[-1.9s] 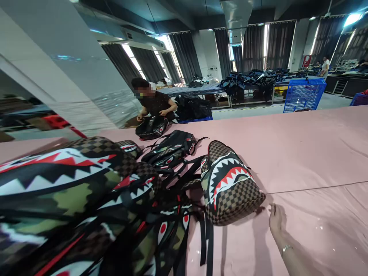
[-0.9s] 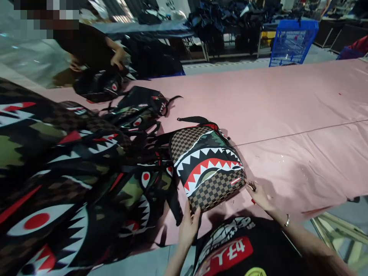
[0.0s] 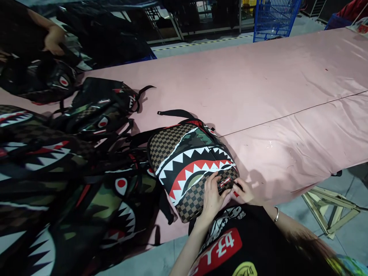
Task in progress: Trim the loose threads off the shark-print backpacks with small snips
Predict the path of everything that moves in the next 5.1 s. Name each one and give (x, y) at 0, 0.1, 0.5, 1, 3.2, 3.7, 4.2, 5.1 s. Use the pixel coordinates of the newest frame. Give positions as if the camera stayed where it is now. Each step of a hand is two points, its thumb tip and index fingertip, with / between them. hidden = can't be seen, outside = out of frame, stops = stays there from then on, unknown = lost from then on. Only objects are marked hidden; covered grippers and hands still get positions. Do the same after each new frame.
small snips with red ribbon: (237, 186) (240, 186) (246, 178) (241, 187) (226, 194) hidden hidden (237, 174)
left hand: (227, 188)/(221, 178) (227, 188)/(221, 179) (232, 178)/(233, 176) (227, 174)/(229, 177) (216, 186)/(217, 191) (216, 187)/(217, 191) (215, 191)/(214, 197) (224, 200)/(227, 197)
right hand: (236, 184)/(234, 185) (239, 175)/(236, 179) (242, 175)/(240, 173) (237, 187)/(238, 186) (230, 194)/(231, 202) unknown

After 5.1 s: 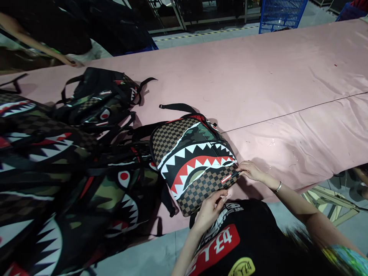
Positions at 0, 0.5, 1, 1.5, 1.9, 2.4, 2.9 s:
small snips with red ribbon: (239, 172) (236, 173) (227, 179) (244, 168) stops
right hand: (240, 172)/(237, 172) (237, 173)/(233, 174) (230, 178)/(227, 180) (242, 172)/(241, 171) stops

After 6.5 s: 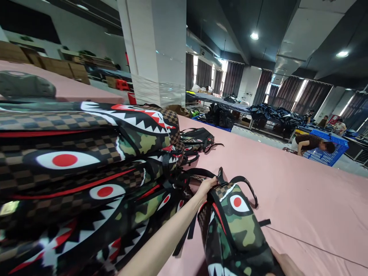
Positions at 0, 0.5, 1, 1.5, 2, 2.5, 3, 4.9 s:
checkered shark-print backpack: (236, 236) (253, 234) (254, 236) (250, 241) (252, 241) (253, 242) (252, 240) hidden
small snips with red ribbon: outside outside outside (279, 260) (276, 262) (266, 254) (267, 251) outside
left hand: (218, 176)/(221, 181) (261, 210)/(268, 209) (251, 256)/(250, 242) (238, 255)/(240, 257) (237, 253)/(240, 251) (235, 243)/(239, 247) (241, 246)/(244, 250) unknown

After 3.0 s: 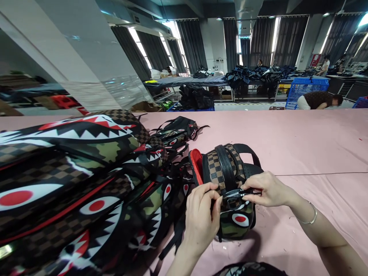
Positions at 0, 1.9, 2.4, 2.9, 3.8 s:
checkered shark-print backpack: (225, 191) hidden hidden (245, 173) (206, 184)
small snips with red ribbon: (239, 193) (288, 212) (357, 263) outside (233, 210)
right hand: (245, 199)/(243, 193) (289, 220)/(287, 217) outside/(350, 269) outside (230, 201)/(228, 196)

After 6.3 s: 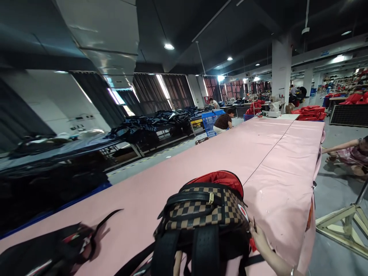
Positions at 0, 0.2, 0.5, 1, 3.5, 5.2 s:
checkered shark-print backpack: hidden (211, 239) (235, 258) (237, 251) (234, 252) (232, 243)
small snips with red ribbon: hidden hidden (264, 216) (278, 238) (240, 258) hidden

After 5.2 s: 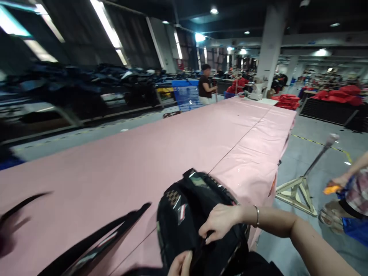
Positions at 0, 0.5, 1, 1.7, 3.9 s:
checkered shark-print backpack: (198, 222) (200, 229) (203, 237) (202, 227) (209, 203)
small snips with red ribbon: hidden hidden hidden (218, 238) (237, 228)

